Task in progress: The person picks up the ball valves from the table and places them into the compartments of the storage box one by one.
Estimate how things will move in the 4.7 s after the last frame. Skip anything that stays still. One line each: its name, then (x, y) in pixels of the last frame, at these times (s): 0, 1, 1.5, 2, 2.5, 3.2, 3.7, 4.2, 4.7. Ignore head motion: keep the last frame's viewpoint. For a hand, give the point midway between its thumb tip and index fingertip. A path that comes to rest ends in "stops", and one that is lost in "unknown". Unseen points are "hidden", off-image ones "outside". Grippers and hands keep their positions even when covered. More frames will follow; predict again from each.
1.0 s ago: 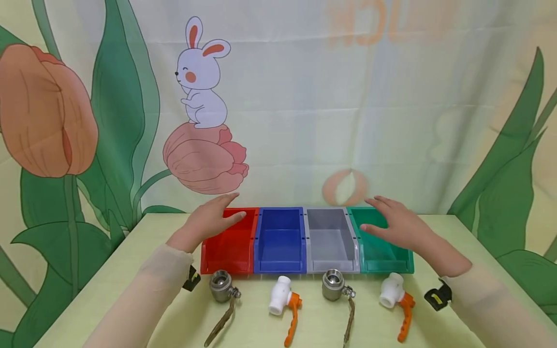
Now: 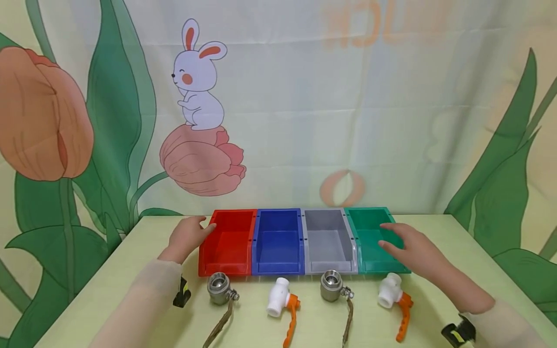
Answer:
white plastic ball valve with orange handle: (395, 297) (395, 297) (395, 297) (394, 297) (394, 297) (394, 297) (396, 291) (400, 278) (398, 262)
left hand: (211, 219) (212, 230) stops
right hand: (362, 229) (379, 261) (380, 275) (379, 284) (378, 287) (376, 287) (380, 283) (386, 273) (384, 259)

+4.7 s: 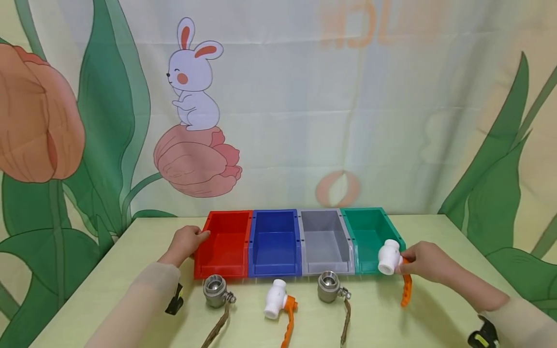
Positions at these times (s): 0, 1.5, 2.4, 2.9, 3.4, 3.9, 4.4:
white plastic ball valve with orange handle: (394, 263) (382, 232) (369, 229) (366, 230) (366, 233) (366, 236) (365, 239)
right hand: (380, 260) (369, 233) (358, 230) (355, 230) unknown

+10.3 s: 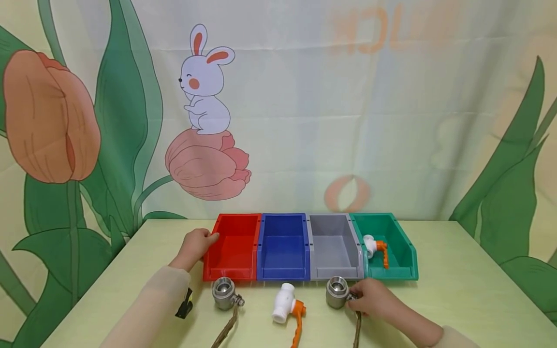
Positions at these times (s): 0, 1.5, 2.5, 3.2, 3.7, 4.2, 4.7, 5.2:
steel ball valve with brown handle: (343, 298) (345, 298) (347, 287) (345, 261) (343, 244) (341, 236) (340, 231) (338, 228)
right hand: (334, 291) (335, 293) (337, 283) (336, 260) (331, 242) (331, 236) (329, 229) (328, 227)

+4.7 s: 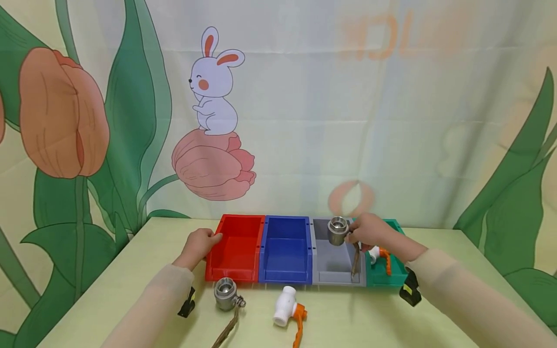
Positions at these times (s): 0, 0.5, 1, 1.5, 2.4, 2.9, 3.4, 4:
steel ball valve with brown handle: (343, 236) (341, 233) (337, 234) (329, 237) (328, 239) stops
right hand: (332, 234) (332, 232) (331, 229) (323, 232) stops

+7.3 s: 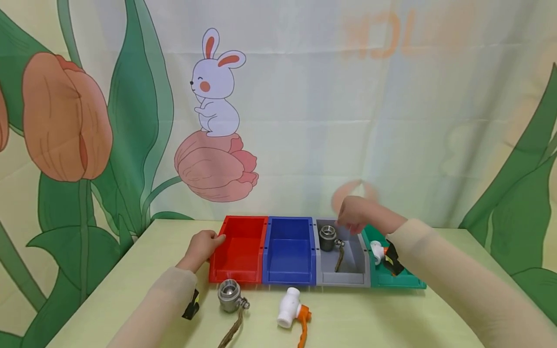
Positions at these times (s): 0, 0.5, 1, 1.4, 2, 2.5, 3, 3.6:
right hand: (326, 220) (320, 232) (318, 248) (313, 266) (306, 282) (298, 295) (295, 297) (292, 299)

